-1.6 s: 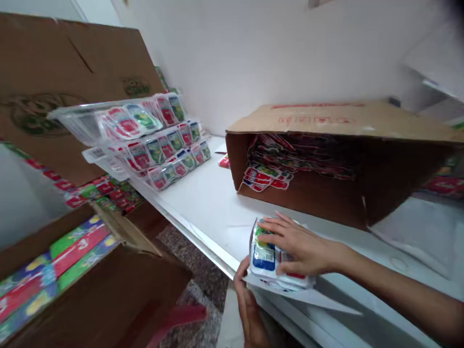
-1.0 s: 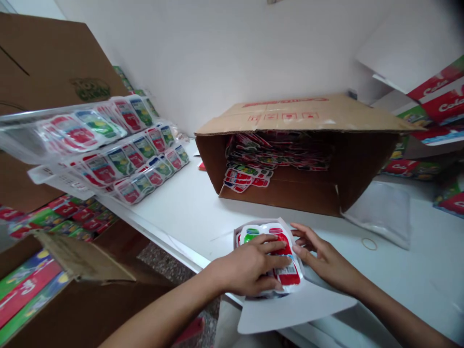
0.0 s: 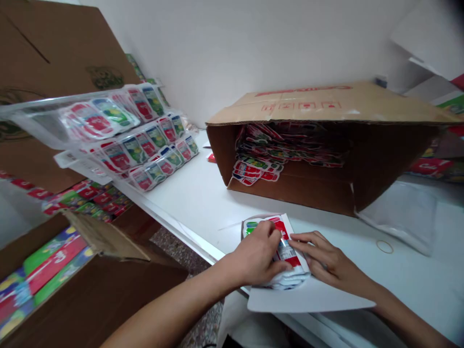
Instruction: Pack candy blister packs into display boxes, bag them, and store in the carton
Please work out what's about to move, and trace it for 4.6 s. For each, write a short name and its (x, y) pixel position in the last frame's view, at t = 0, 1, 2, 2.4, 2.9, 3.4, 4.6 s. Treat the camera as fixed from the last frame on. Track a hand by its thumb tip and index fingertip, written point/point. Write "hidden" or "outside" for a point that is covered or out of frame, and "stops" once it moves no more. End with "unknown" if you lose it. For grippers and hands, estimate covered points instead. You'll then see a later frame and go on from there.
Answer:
red and green Cola/Sprite display box: (276, 263) (275, 261) (270, 261) (274, 260) (273, 247) (275, 249) (280, 263)
left hand: (291, 268)/(281, 245) (250, 244)/(244, 229) (257, 240)/(254, 249) (250, 260)/(258, 253) (256, 261)/(250, 251) (249, 228)/(246, 221) (257, 221)/(265, 223)
right hand: (309, 260)/(289, 245) (284, 246)/(277, 238) (276, 252)/(269, 237) (306, 254)/(285, 242) (289, 249)/(292, 230) (286, 241)/(278, 222) (266, 233)/(258, 229)

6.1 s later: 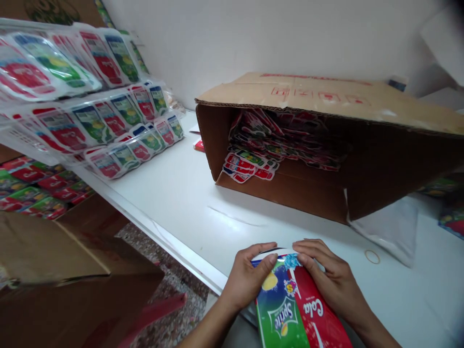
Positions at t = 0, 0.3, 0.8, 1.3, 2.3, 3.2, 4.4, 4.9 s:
red and green Cola/Sprite display box: (297, 304) (296, 304) (298, 305) (299, 313) (304, 309) (309, 315) (307, 329) (312, 318)
left hand: (279, 257)/(278, 248) (278, 257)/(280, 252) (276, 263)/(275, 250) (272, 268)/(273, 256) (287, 258)/(297, 257) (294, 266)/(299, 257) (299, 289)/(299, 279) (295, 283)/(294, 266)
right hand: (303, 259)/(294, 254) (302, 257)/(293, 256) (300, 253)/(293, 247) (296, 263)/(289, 257) (308, 251)/(296, 244) (378, 306)/(366, 271) (291, 267)/(288, 244) (309, 232)/(295, 233)

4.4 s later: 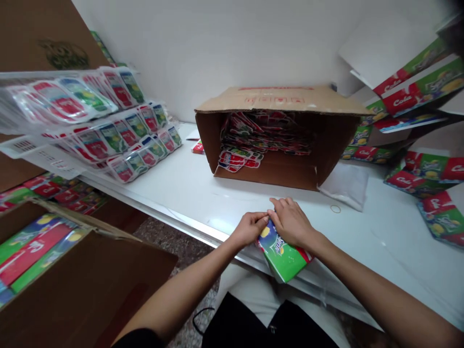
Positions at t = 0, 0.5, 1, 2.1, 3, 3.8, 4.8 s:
red and green Cola/Sprite display box: (285, 249) (289, 245) (304, 250) (305, 222) (306, 226) stops
clear plastic bag: hidden hidden hidden hidden (427, 148) (298, 152) (301, 150)
left hand: (273, 218)/(277, 221) (272, 217)/(274, 215) (290, 217)/(296, 212) (304, 201)/(301, 198) (304, 187)/(297, 178) (275, 152)/(266, 168) (275, 170)/(257, 149)
right hand: (270, 212)/(270, 202) (281, 190)/(276, 198) (319, 211)/(304, 210) (356, 203)/(344, 201) (463, 131)/(446, 136) (337, 154)/(312, 162) (306, 178)/(306, 182)

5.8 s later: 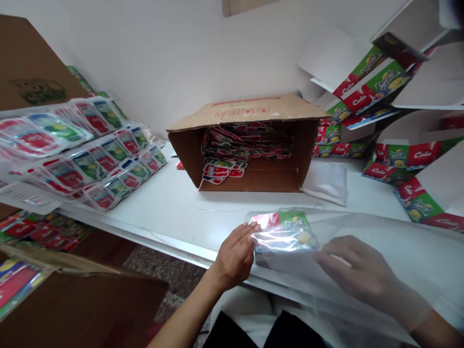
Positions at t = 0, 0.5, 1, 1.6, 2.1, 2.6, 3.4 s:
clear plastic bag: (334, 266) (317, 272) (314, 283) (311, 260) (301, 248) (294, 248) (294, 243)
left hand: (248, 251)/(258, 237) (245, 258)/(236, 248) (266, 257)/(249, 225) (265, 256)/(250, 218) (267, 263)/(256, 212) (268, 261)/(251, 202) (269, 264)/(254, 199)

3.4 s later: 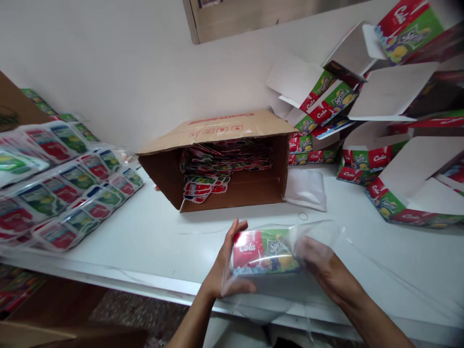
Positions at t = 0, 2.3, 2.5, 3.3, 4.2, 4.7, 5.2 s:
red and green Cola/Sprite display box: (265, 253) (266, 258) (265, 256) (254, 232) (252, 231) (247, 234) (247, 232)
clear plastic bag: (279, 266) (272, 257) (271, 257) (257, 245) (255, 246) (249, 245) (251, 246)
left hand: (254, 298)/(235, 221) (218, 249)/(239, 222) (249, 289)/(234, 223) (250, 252)/(238, 234) (231, 260)/(237, 262) (237, 259)/(221, 243) (240, 254)/(231, 237)
right hand: (299, 246)/(300, 257) (278, 284)/(289, 240) (274, 283)/(285, 243) (270, 250)/(273, 232) (258, 248)/(258, 241) (258, 252)/(250, 244) (260, 250)/(262, 231)

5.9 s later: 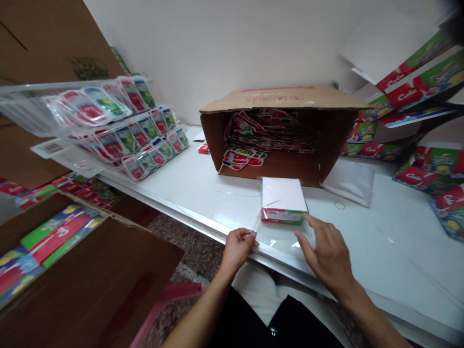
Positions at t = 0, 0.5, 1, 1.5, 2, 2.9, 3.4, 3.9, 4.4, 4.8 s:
clear plastic bag: (283, 217) (285, 220) (286, 221) (283, 217) (284, 214) (283, 201) stops
thin peel-off adhesive liner strip: hidden hidden (258, 242) (320, 240) (390, 238) (307, 226) hidden hidden hidden hidden
left hand: (257, 232)/(257, 237) (254, 242)/(259, 238) (260, 242)/(260, 243) (254, 235)/(254, 239) (257, 226)/(275, 220) (262, 218)/(270, 208) (259, 206)/(261, 201) (258, 201)/(259, 204) (256, 200)/(252, 213) (252, 208)/(250, 205)
right hand: (298, 232)/(301, 214) (257, 246)/(255, 248) (258, 252)/(257, 257) unknown

